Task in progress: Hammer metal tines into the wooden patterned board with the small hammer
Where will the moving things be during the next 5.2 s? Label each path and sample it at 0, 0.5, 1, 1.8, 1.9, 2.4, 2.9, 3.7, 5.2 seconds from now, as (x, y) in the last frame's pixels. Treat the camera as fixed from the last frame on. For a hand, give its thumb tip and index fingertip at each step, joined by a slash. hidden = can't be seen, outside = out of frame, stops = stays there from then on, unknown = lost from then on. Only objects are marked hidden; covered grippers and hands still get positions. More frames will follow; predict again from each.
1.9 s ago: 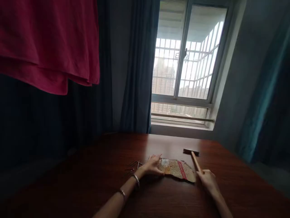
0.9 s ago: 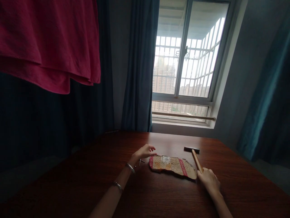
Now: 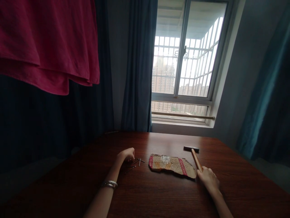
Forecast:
thin metal tine: hidden (152, 149) (165, 160) (166, 154) (165, 155) (164, 155) stops
left hand: (132, 161)/(132, 160) (152, 149)/(152, 150) (165, 159)/(165, 160) (156, 154)/(158, 150) (156, 155)/(159, 151) (157, 155)/(162, 152) (156, 156)/(162, 153) (160, 156)/(162, 155) (162, 157)/(163, 157)
right hand: (200, 170)/(201, 172) (185, 160)/(182, 159) (167, 160)/(165, 159) (168, 150)/(166, 152) (166, 152)/(165, 153) (165, 153)/(164, 154) (165, 155)/(164, 155) (164, 157)/(163, 157) (199, 164)/(202, 162)

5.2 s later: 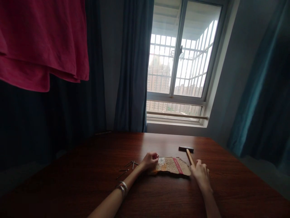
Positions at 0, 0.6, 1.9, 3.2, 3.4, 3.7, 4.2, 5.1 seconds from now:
small wooden-handled hammer: (193, 165) (194, 167) (172, 168) (170, 169) (172, 168) (173, 170) (171, 169) (168, 171)
right hand: (194, 165)/(197, 162) (197, 173)/(198, 176) (182, 183)/(179, 173) (180, 187)/(177, 176) (182, 186)/(178, 176) (182, 187)/(179, 177) (179, 186)/(177, 176) (178, 189)/(173, 178)

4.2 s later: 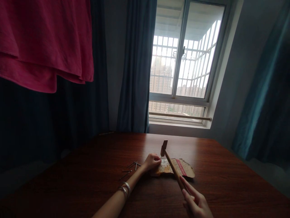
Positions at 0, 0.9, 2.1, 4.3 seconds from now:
small wooden-handled hammer: (175, 171) (172, 173) (174, 172) (210, 184)
left hand: (161, 160)/(161, 163) (161, 161)/(161, 164) (161, 161)/(161, 163) (153, 157)/(157, 157)
right hand: (184, 189)/(181, 178) (182, 191)/(177, 181) (184, 192)/(180, 180) (218, 200)/(220, 190)

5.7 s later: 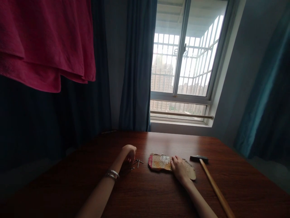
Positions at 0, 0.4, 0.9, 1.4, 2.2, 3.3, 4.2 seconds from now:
thin metal tine: hidden hidden (156, 147) (166, 157) (166, 154) (165, 157) (165, 157)
right hand: (173, 161)/(172, 158) (173, 160)/(171, 158) (170, 157)/(167, 155) (168, 157)/(166, 156) (168, 153)/(166, 153) (167, 157)/(165, 158) (167, 158)/(165, 159)

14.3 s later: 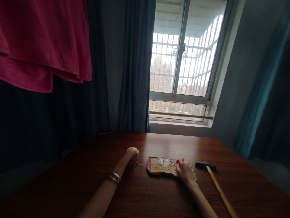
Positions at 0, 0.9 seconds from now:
left hand: (143, 162)/(139, 158) (161, 158)/(163, 158)
right hand: (179, 164)/(177, 164) (171, 161)/(168, 158)

